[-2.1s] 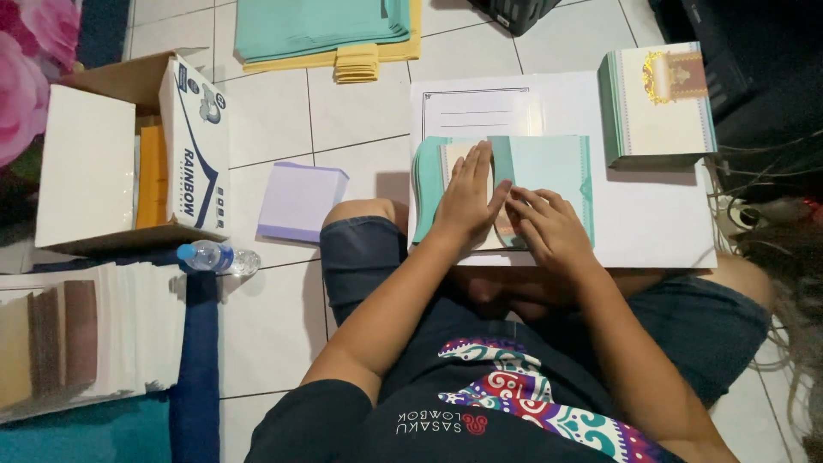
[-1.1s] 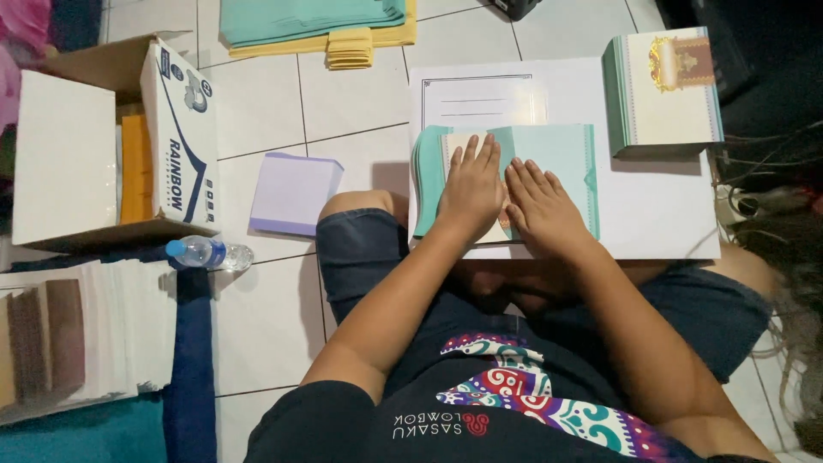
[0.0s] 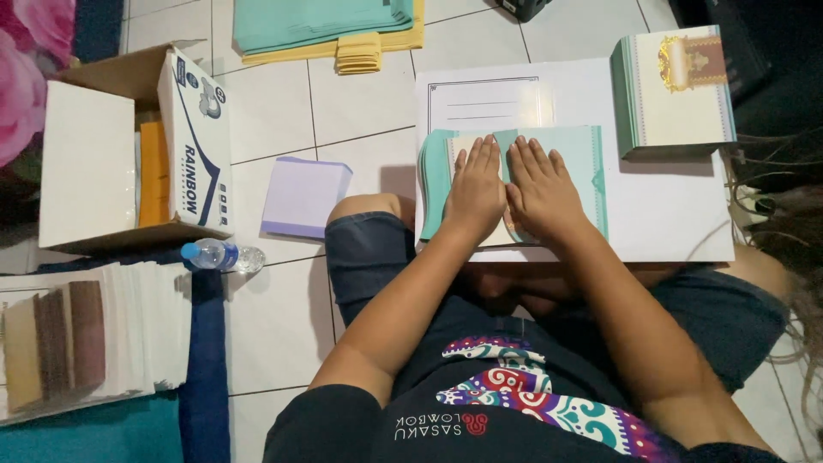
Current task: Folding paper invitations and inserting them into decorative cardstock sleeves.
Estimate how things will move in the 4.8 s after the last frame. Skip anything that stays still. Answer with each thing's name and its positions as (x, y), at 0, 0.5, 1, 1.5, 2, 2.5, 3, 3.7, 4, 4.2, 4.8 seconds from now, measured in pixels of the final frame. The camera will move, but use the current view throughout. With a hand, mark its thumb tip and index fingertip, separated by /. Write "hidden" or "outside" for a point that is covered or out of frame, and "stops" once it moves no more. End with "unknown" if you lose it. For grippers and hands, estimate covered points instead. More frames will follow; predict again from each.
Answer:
teal and cream invitation card: (490, 186) (491, 190) (501, 189) (491, 189) (487, 189) (495, 188) (497, 187) (491, 188) (525, 192) (571, 158) (671, 95)
left hand: (493, 181)/(497, 146) (506, 183)/(519, 161) (517, 191)/(524, 184) (507, 183)/(513, 152) (501, 178)/(500, 146) (493, 181)/(494, 145) (495, 181)/(489, 141) (490, 251)/(494, 211) (499, 208)/(524, 198) (508, 167)/(532, 143) (528, 209)/(535, 181)
right hand: (508, 184)/(512, 148) (565, 184)/(549, 165) (570, 183)/(547, 175) (521, 220)/(518, 197) (519, 233)/(516, 195) (508, 177)/(509, 142) (511, 186)/(513, 151) (515, 192)/(520, 160) (570, 210)/(543, 174) (606, 174)/(605, 175) (700, 136)/(727, 111)

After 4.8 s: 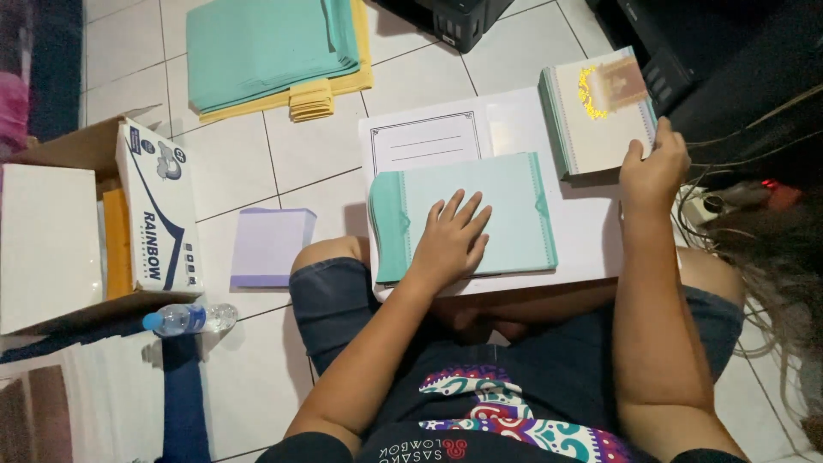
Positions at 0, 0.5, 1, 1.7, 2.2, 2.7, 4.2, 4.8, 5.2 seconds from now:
teal and cream invitation card: (473, 216) (473, 216) (436, 247) (406, 247) (404, 241) (407, 242) stops
left hand: (484, 237)/(488, 208) (481, 237)/(477, 202) (485, 237)/(481, 206) (440, 194)/(418, 157) (456, 207)/(455, 177) (457, 206)/(448, 175) (450, 202)/(445, 172) (470, 227)/(485, 200) (461, 228)/(491, 211)
right hand: (642, 146)/(663, 120) (595, 182)/(625, 150) (524, 236)/(550, 202) (489, 262)/(477, 237) (468, 223)/(465, 192) (469, 218)/(474, 184) (461, 191)/(467, 158) (496, 258)/(494, 212) (527, 234)/(537, 187)

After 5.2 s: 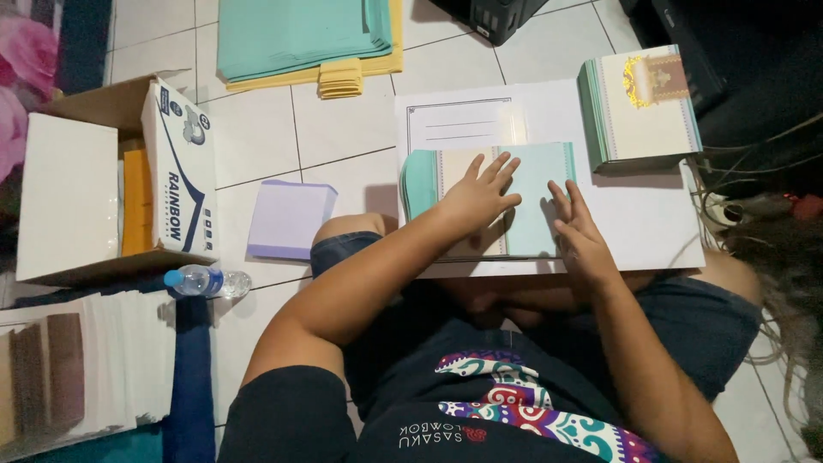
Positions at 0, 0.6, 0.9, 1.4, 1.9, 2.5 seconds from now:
teal and cream invitation card: (473, 203) (436, 229) (495, 195) (485, 206) (476, 208) (477, 210)
left hand: (489, 215)/(520, 200) (477, 216)/(489, 215) (472, 152)/(468, 178) (500, 200)/(502, 166) (495, 198)/(495, 171) (489, 200)/(489, 167)
right hand: (556, 225)/(569, 180) (559, 225)/(569, 182) (576, 213)/(563, 188) (522, 229)/(531, 224) (514, 240)/(503, 203) (506, 243)/(508, 204)

